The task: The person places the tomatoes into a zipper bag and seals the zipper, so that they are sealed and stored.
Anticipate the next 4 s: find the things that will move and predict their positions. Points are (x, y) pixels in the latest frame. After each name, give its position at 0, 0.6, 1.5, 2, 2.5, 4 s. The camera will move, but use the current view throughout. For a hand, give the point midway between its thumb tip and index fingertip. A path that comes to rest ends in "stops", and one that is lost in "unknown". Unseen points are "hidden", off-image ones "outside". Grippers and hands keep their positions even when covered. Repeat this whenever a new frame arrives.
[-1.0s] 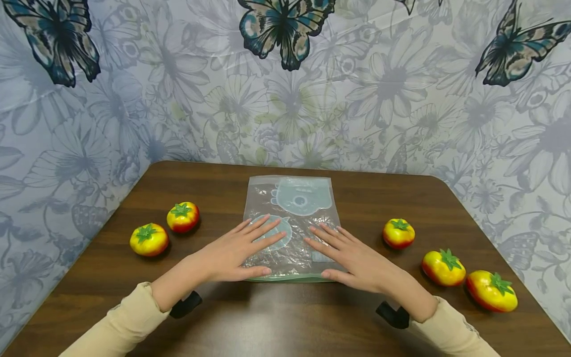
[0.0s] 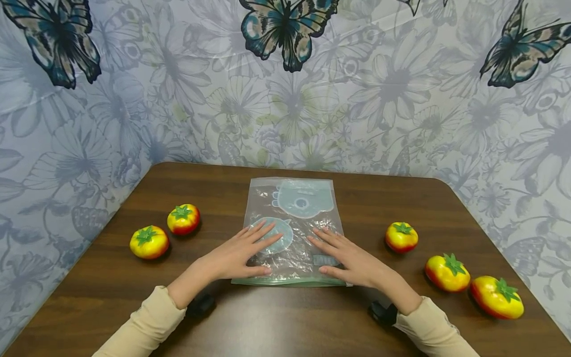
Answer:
right hand: (315, 256) (316, 260) (317, 265) (316, 261) (316, 258) (303, 249)

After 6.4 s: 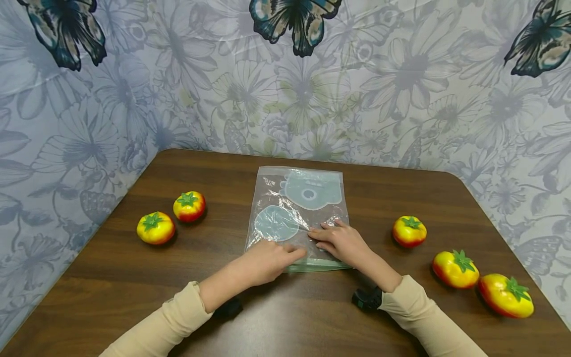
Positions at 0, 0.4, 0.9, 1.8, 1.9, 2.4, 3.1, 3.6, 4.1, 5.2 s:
left hand: (293, 263) (297, 266) (287, 256) (280, 258) (280, 259) (274, 265) (281, 264) (282, 264) (283, 260) (249, 225)

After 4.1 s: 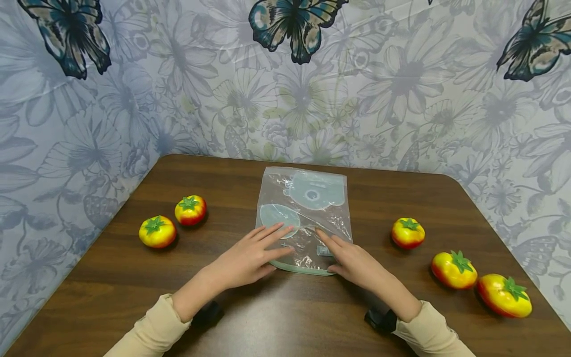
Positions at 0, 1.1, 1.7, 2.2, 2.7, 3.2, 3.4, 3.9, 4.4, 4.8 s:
left hand: (283, 262) (249, 227) (165, 206) (156, 224) (153, 227) (154, 228) (155, 229) (155, 230) (158, 230) (160, 228)

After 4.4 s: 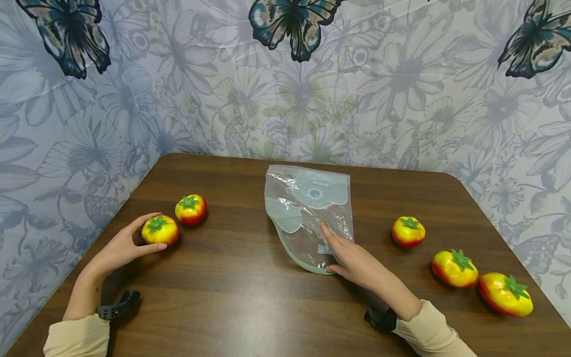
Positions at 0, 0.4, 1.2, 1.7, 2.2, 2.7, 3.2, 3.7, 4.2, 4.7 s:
yellow-red tomato: (161, 231) (162, 229) (182, 227) (210, 237) (233, 251) (265, 266) (310, 273) (315, 264) (308, 255) (310, 248)
left hand: (158, 229) (160, 227) (181, 226) (210, 237) (234, 251) (267, 267) (313, 274) (317, 264) (311, 255) (312, 246)

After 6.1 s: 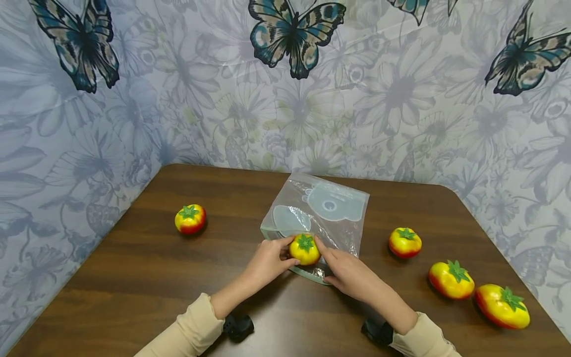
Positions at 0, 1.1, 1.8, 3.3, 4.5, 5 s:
left hand: (298, 250) (299, 248) (296, 248) (247, 216) (184, 214) (187, 219)

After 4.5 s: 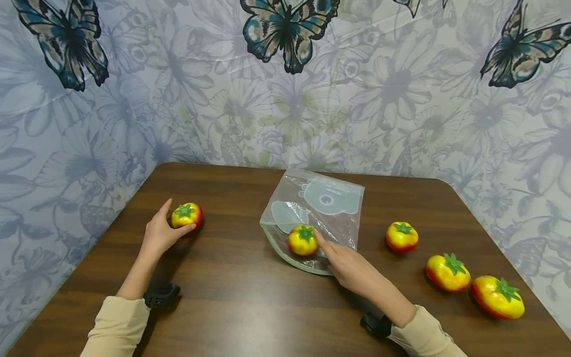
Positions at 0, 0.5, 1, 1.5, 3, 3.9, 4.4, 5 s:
yellow-red tomato: (187, 217) (189, 218) (197, 217) (221, 213) (291, 270) (294, 263) (293, 254) (297, 256)
left hand: (178, 213) (182, 218) (191, 217) (216, 214) (289, 271) (294, 264) (292, 255) (290, 259)

